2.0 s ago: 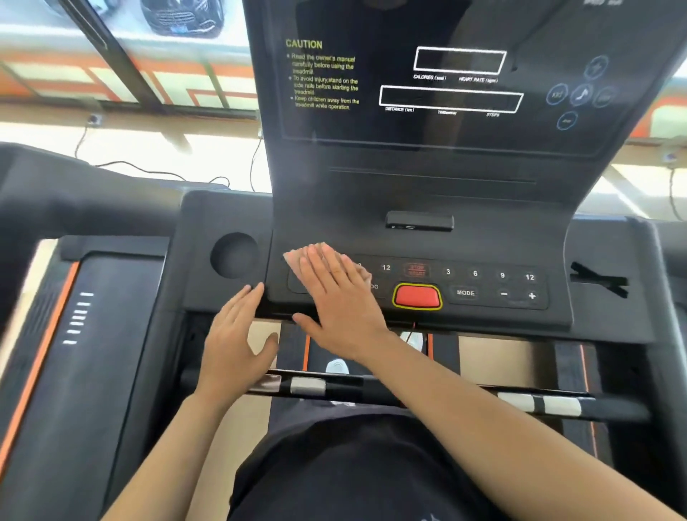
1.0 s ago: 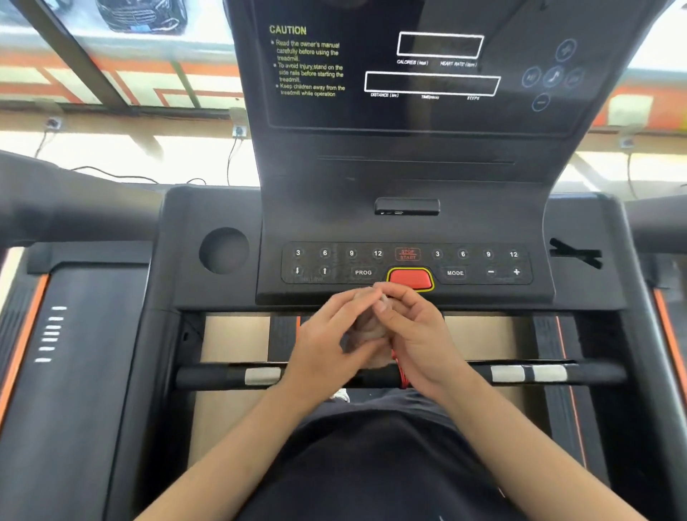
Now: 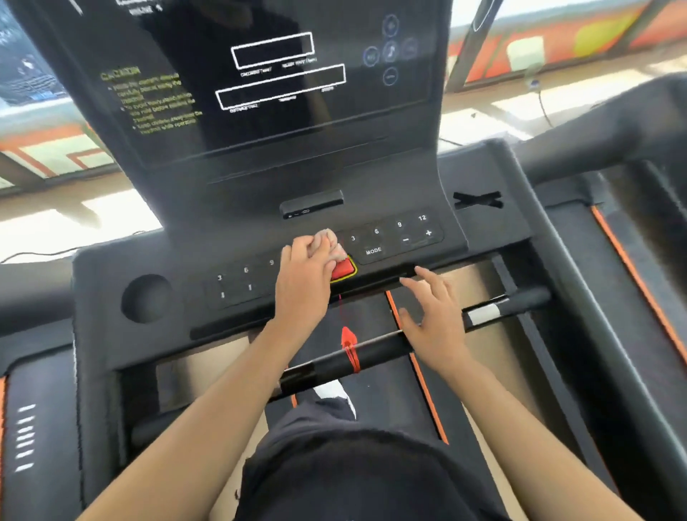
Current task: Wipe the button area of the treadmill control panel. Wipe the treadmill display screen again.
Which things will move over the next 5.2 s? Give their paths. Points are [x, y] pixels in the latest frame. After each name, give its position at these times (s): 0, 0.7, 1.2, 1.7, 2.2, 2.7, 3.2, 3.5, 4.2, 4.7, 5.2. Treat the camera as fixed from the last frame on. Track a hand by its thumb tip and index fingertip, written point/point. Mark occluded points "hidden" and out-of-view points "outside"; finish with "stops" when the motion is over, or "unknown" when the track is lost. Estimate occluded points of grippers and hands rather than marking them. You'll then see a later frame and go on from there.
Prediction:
pink cleaning cloth: [327, 247] [585, 389] outside outside outside outside outside outside outside outside outside
left hand: [327, 260]/[326, 237] [579, 397]/[609, 384] outside outside outside outside outside outside outside outside outside
right hand: [406, 313]/[404, 283] [575, 438]/[594, 417] outside outside outside outside outside outside outside outside outside

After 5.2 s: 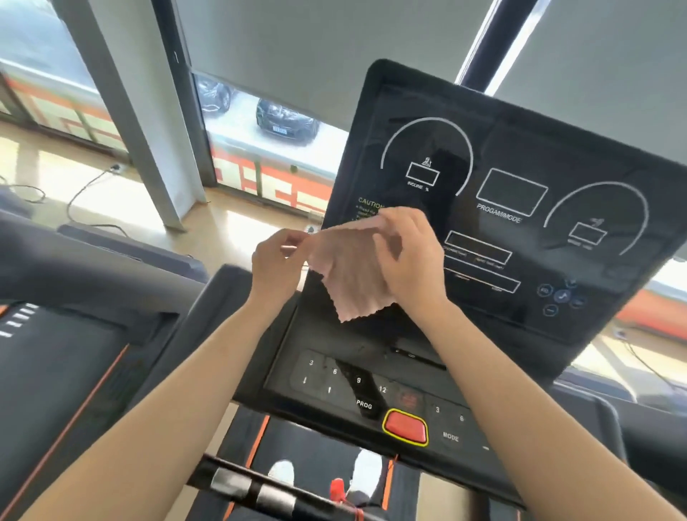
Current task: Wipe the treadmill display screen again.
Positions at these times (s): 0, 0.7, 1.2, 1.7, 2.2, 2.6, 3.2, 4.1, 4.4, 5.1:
pink cleaning cloth: [352, 266] [358, 206] [399, 207] [448, 206] [479, 236] [502, 252] [555, 263] [584, 304] [528, 366] [508, 369]
left hand: [312, 238]/[312, 240] [308, 267]/[310, 253] [334, 281]/[315, 255] [362, 291]/[310, 255] [367, 292]/[307, 258] [371, 295]/[307, 257] [405, 338]/[405, 311] [406, 342]/[402, 320] [404, 343]/[401, 321] [401, 347]/[401, 322]
right hand: [381, 236]/[380, 215] [340, 225]/[335, 178] [366, 231]/[406, 163] [412, 223]/[450, 166] [436, 239]/[500, 204] [458, 247]/[521, 218] [526, 254]/[587, 242] [584, 293]/[635, 286] [519, 354]/[572, 351] [473, 358]/[502, 333]

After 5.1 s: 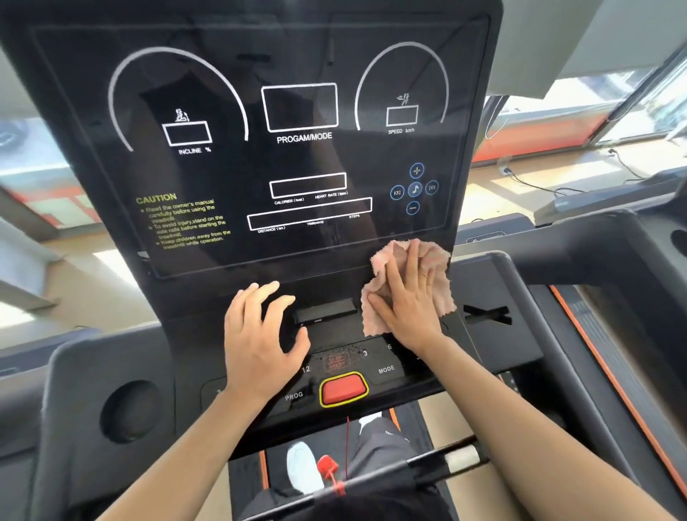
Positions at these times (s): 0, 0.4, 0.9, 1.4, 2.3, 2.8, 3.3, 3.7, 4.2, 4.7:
pink cleaning cloth: [406, 283] [396, 282] [313, 292] [219, 325] [249, 345] [312, 333] [396, 307] [446, 327] [447, 313] [448, 341]
left hand: [298, 326]/[286, 301] [253, 340]/[243, 311] [210, 401]/[176, 366] [164, 409]/[146, 382] [288, 377]/[260, 336] [363, 371]/[337, 326] [432, 354]/[412, 302] [447, 372]/[460, 341] [351, 405]/[358, 389] [289, 445]/[291, 417]
right hand: [373, 290]/[387, 252] [361, 294]/[361, 265] [283, 322]/[266, 292] [209, 355]/[174, 363] [418, 336]/[429, 313] [422, 343]/[428, 314] [447, 350]/[442, 332] [493, 371]/[485, 353] [438, 357]/[443, 316] [417, 378]/[434, 334]

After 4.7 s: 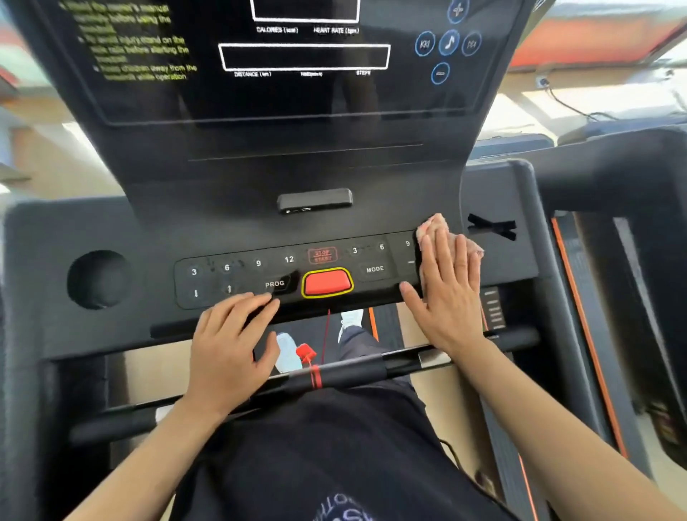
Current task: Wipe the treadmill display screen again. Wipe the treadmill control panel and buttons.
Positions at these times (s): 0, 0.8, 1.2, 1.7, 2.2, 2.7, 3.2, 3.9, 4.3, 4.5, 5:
pink cleaning cloth: [445, 247] [308, 273] [224, 282] [173, 352] [159, 310] [267, 290] [509, 457] outside outside outside outside
left hand: [267, 326]/[271, 302] [237, 344]/[236, 317] [172, 365]/[173, 341] [177, 375]/[152, 332] [126, 307]/[120, 288] [252, 303]/[250, 283] [495, 470]/[505, 442] outside outside outside outside
right hand: [406, 280]/[432, 238] [267, 325]/[287, 266] [191, 346]/[193, 278] [200, 352]/[164, 333] [286, 329]/[276, 303] [364, 357]/[363, 337] [510, 480]/[528, 472] outside outside outside outside

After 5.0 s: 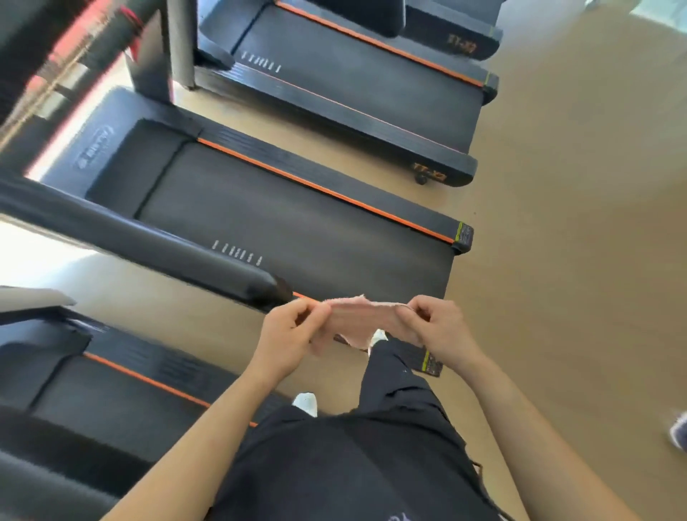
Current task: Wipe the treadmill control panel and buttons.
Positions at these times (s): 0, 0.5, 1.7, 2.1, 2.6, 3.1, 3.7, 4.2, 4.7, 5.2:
pink cleaning cloth: [363, 320] [358, 173] outside outside outside outside outside outside outside outside
left hand: [325, 307]/[328, 321] [329, 169]/[335, 165] outside outside outside outside outside outside outside outside
right hand: [399, 310]/[410, 327] [378, 155]/[380, 157] outside outside outside outside outside outside outside outside

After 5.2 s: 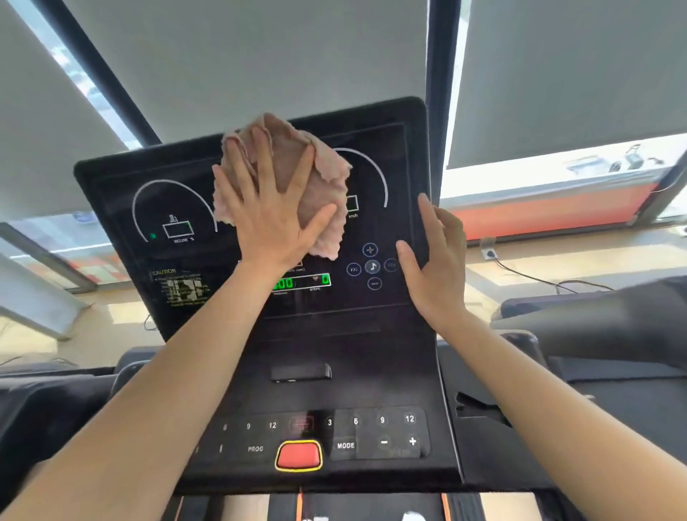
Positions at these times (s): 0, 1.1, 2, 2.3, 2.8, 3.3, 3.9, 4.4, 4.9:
pink cleaning cloth: [283, 188] [247, 257] [197, 324] [214, 339] [282, 345] [387, 347] [412, 380] [367, 374] [298, 365]
left hand: [331, 199]/[303, 144] [283, 253]/[225, 224] [220, 324]/[170, 308] [232, 333]/[189, 325] [303, 341]/[272, 323] [421, 373]/[410, 338] [312, 404]/[321, 394] [312, 438]/[307, 410] [214, 447]/[214, 431]
right hand: [406, 242]/[425, 197] [294, 190]/[284, 142] [280, 223]/[268, 172] [368, 314]/[382, 271] [417, 347]/[432, 294] [450, 368]/[449, 333] [424, 407]/[414, 381] [360, 417]/[344, 384] [295, 406]/[278, 383]

